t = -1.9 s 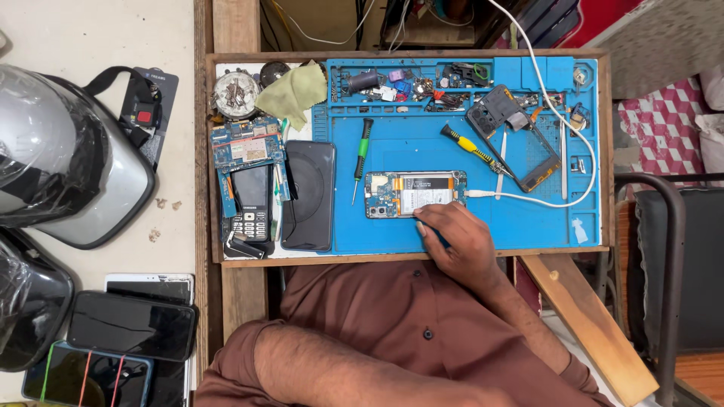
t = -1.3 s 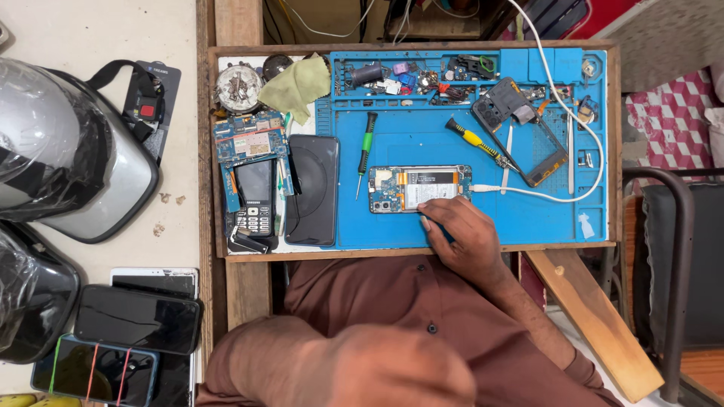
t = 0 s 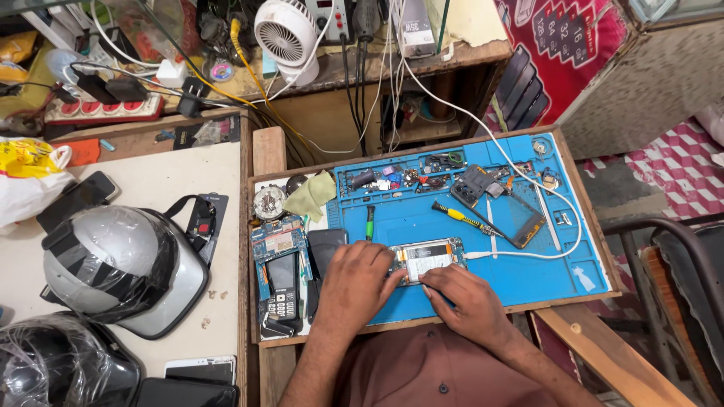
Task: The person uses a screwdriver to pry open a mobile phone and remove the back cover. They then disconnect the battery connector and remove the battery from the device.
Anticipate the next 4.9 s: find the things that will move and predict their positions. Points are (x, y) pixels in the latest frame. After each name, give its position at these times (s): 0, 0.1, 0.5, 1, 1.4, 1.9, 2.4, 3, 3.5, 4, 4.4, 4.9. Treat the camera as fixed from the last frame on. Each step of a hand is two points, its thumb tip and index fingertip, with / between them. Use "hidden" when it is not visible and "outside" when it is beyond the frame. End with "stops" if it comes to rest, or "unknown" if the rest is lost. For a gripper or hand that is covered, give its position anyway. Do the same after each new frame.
green and black screwdriver: (369, 230) (369, 230) (369, 230) (369, 230) (369, 230) (369, 230) (370, 232) (371, 235) (371, 235) (481, 311) (490, 316) (491, 311)
left hand: (403, 274)/(389, 260) (398, 266)/(384, 253) (386, 253)/(378, 245) (377, 248)/(373, 243) (379, 249)/(374, 241) (379, 252)/(369, 236) (378, 251)/(368, 239) (378, 243)/(366, 240) (376, 239)/(364, 237) (465, 306)/(458, 288) (470, 314)/(466, 296) (432, 294)/(428, 274)

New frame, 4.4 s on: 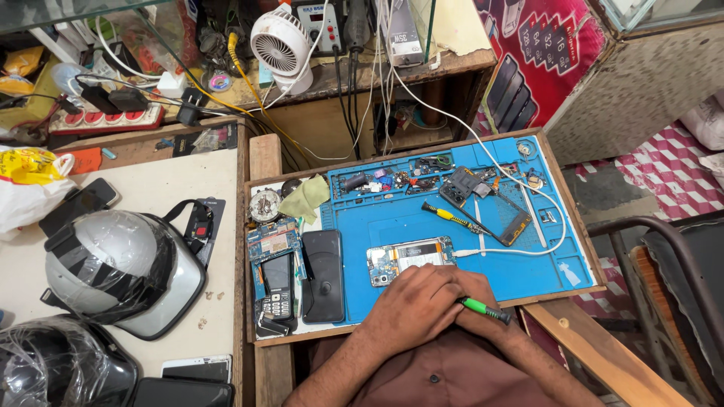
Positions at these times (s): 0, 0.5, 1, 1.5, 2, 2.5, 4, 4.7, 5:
green and black screwdriver: (473, 305) (477, 305) (506, 290) (498, 285) (489, 282) stops
left hand: (459, 311)/(455, 293) (423, 293)/(419, 274) (406, 290)/(387, 243) (401, 281)/(380, 237) (397, 280)/(380, 236) (390, 282)/(381, 239) unknown
right hand: (434, 296)/(435, 280) (440, 281)/(431, 263) (487, 265)/(449, 253) (468, 262)/(464, 260) (464, 265)/(449, 251) (461, 263)/(440, 265) (457, 268)/(443, 269) stops

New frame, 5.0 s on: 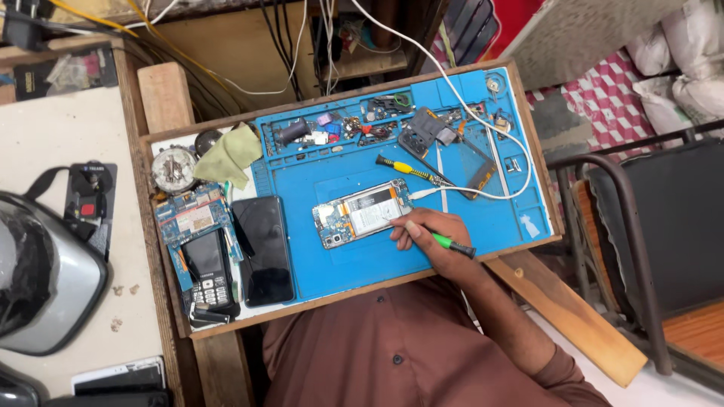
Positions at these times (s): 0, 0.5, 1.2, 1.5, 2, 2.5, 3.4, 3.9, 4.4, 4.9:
green and black screwdriver: (440, 240) (435, 239) (434, 225) (430, 223) (431, 224) (437, 226) (429, 210) (438, 215) stops
opened smartphone with exposed battery: (363, 214) (363, 214) (363, 214) (363, 214) (363, 214) (368, 217) (370, 222) stops
left hand: (253, 371)/(218, 351) (269, 346)/(219, 318) (347, 251)/(317, 202) (343, 250)/(315, 199) (342, 257)/(321, 205) (344, 256)/(326, 210) (349, 247)/(327, 181) (339, 224)/(340, 206) (347, 223)/(344, 206) (352, 222)/(347, 213)
right hand: (411, 227)/(395, 226) (406, 231)/(403, 221) (413, 222)/(402, 210) (411, 221)/(406, 206) (413, 226)/(406, 217) (420, 226)/(411, 210) (394, 214)/(408, 186) (404, 209)/(417, 194) (410, 208)/(426, 197) (400, 221)/(421, 200)

